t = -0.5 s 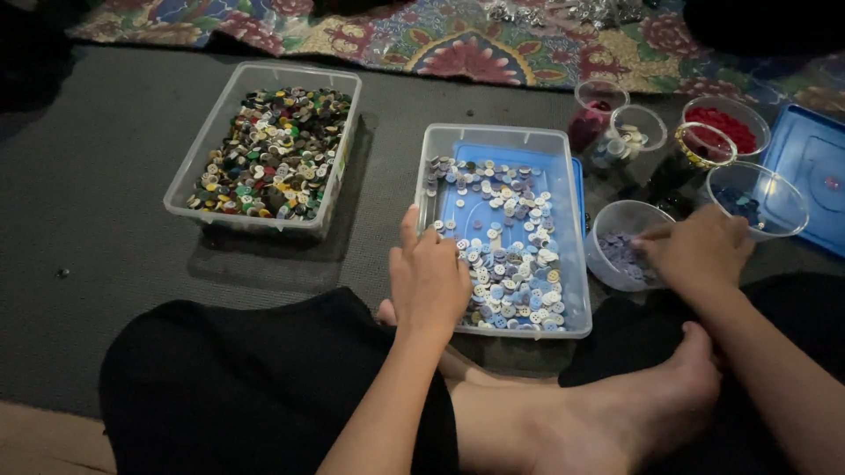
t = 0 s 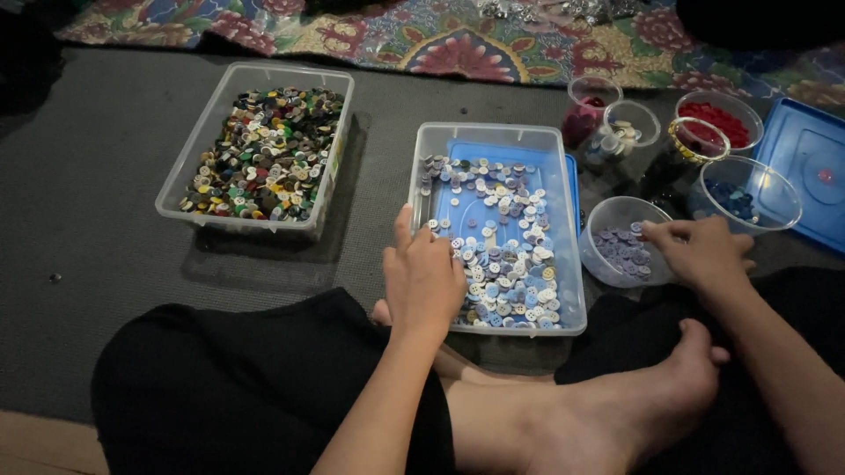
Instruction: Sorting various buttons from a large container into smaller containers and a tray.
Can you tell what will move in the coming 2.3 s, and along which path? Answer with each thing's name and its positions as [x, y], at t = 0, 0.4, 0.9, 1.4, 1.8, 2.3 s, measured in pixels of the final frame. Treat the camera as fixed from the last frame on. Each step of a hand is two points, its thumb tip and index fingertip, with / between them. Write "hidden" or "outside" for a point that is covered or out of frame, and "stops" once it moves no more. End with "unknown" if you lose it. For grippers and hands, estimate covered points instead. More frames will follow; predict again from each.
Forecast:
right hand: [647, 225]/[648, 240] [664, 225]/[677, 231] [671, 222]/[665, 230] [634, 240]/[637, 233] [609, 240]/[609, 237] [559, 211]/[546, 202]

